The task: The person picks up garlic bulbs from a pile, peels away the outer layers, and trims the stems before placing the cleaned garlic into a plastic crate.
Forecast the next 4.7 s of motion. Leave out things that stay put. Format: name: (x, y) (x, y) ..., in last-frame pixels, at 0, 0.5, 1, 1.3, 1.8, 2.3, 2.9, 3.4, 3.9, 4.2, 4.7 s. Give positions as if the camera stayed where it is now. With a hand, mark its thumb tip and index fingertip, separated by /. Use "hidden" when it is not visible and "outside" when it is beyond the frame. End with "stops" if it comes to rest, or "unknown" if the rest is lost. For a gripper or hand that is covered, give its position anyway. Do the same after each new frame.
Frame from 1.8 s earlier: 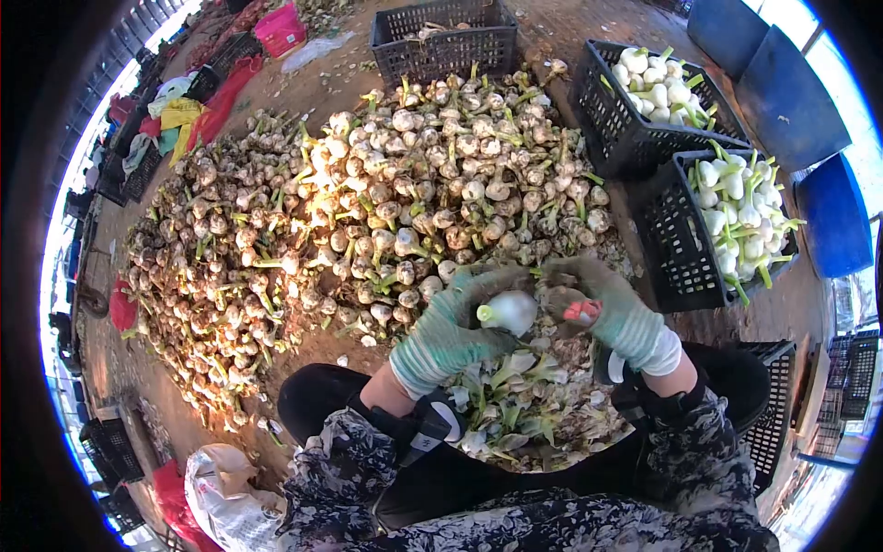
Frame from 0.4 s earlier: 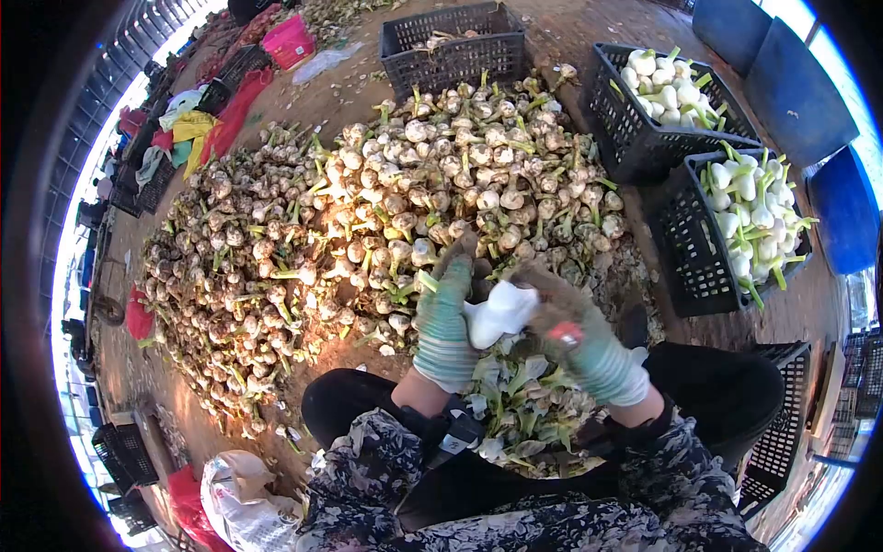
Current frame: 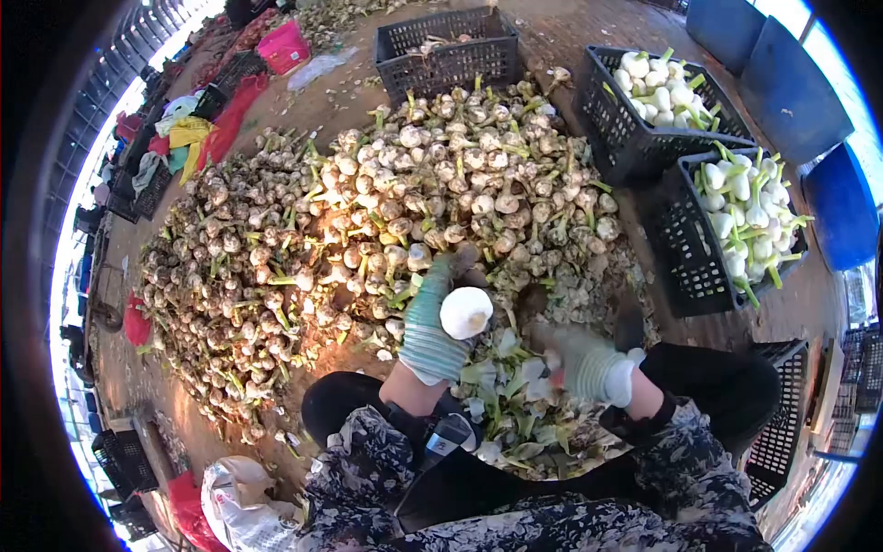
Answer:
red-handled knife: (550, 359) (664, 276) (567, 278) (558, 284) (531, 302) (558, 303) (544, 302) (548, 327) (576, 308) (600, 269) (560, 319)
garlic bulb with short stem: (466, 312) (657, 258) hidden hidden hidden hidden hidden hidden hidden hidden hidden
garlic bulb with long stem: hidden hidden hidden (451, 295) (498, 315) (500, 301) (496, 299) (502, 298) (500, 291) (497, 315) (505, 320)
left hand: (441, 258)/(467, 254) (505, 260)/(523, 260) (439, 254)/(458, 252) (435, 277)/(443, 266) (473, 284)/(492, 282) (519, 334)/(478, 266) (509, 328)/(474, 268) (474, 273)/(513, 287) (487, 291)/(497, 264) (504, 339)/(501, 275) (522, 351)/(507, 276)
right hand: (545, 370)/(529, 333) (664, 276)/(658, 250) (561, 265)/(569, 253) (497, 324)/(513, 318) (537, 306)/(513, 276) (541, 295)/(539, 279) (527, 290)/(520, 274) (535, 314)/(530, 292) (562, 299)/(557, 281) (588, 275)/(582, 261) (540, 311)/(528, 287)

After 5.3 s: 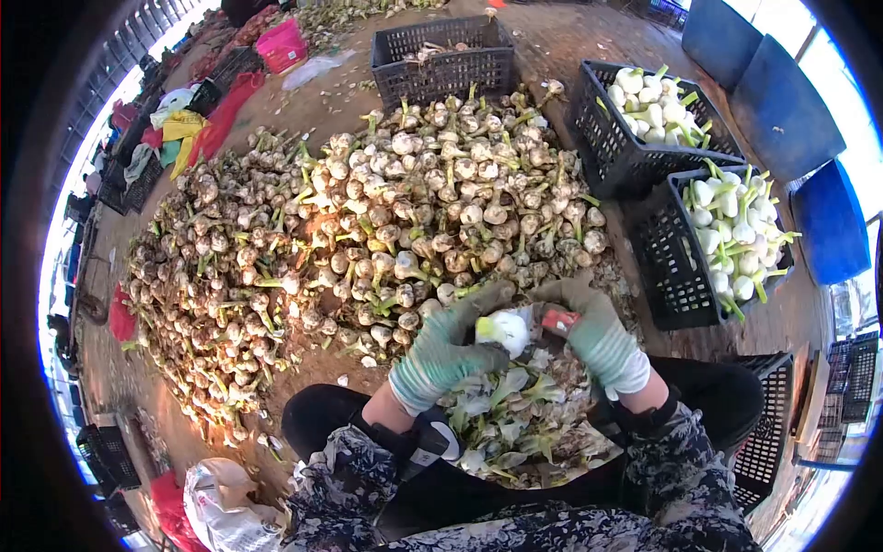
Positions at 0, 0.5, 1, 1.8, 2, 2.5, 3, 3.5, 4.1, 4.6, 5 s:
red-handled knife: (556, 320) (502, 368) (537, 344) (513, 338) (504, 433) (497, 401) (613, 224) (476, 242) (484, 231) (476, 269) (478, 288)
garlic bulb with long stem: (505, 333) (464, 323) (441, 335) (457, 332) (447, 310) (451, 296) (586, 219) hidden hidden hidden hidden
garlic bulb with green stem: hidden hidden hidden hidden hidden hidden hidden hidden (443, 246) (420, 265) (419, 280)
left hand: (507, 356)/(503, 292) (454, 302)/(446, 266) (427, 293)/(449, 250) (451, 295)/(476, 248) (430, 281)/(446, 241) (423, 273)/(435, 257) (443, 238)/(454, 228) (424, 244)/(434, 240) (418, 235)/(437, 234) (432, 281)/(399, 237) (427, 303)/(397, 254)
right hand: (538, 314)/(534, 304) (501, 335)/(501, 302) (528, 329)/(520, 281) (495, 339)/(488, 297) (509, 427)/(491, 399) (495, 399)/(474, 376) (614, 225)/(594, 206) (478, 237)/(493, 210) (474, 235)/(455, 201) (447, 265)/(459, 240) (448, 282)/(457, 258)

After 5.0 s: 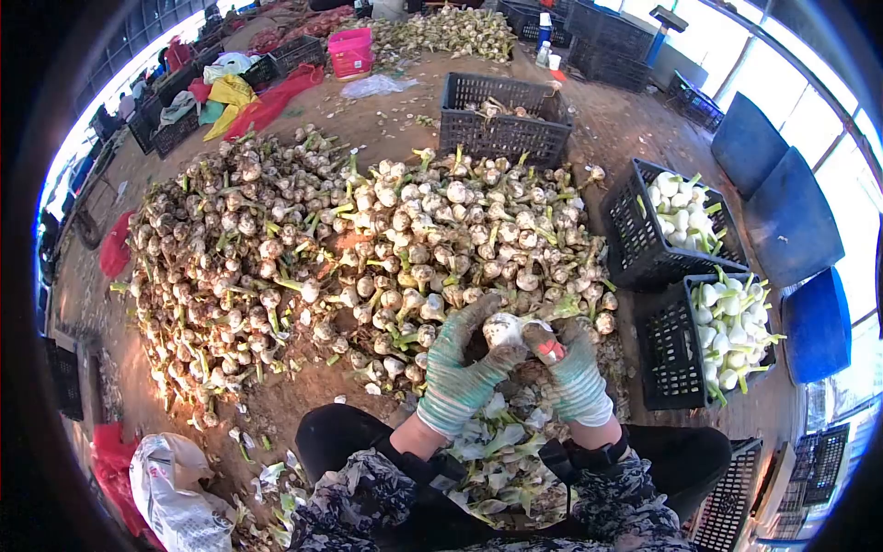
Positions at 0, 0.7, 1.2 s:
red-handled knife: (549, 348) (582, 367) (591, 384)
garlic bulb with green stem: (505, 331) (509, 343) (537, 358)
left hand: (518, 353)/(493, 305) (523, 367)/(524, 329) (559, 381)/(543, 327)
right hand: (529, 339)/(532, 319) (555, 360)/(549, 340) (577, 376)/(573, 350)

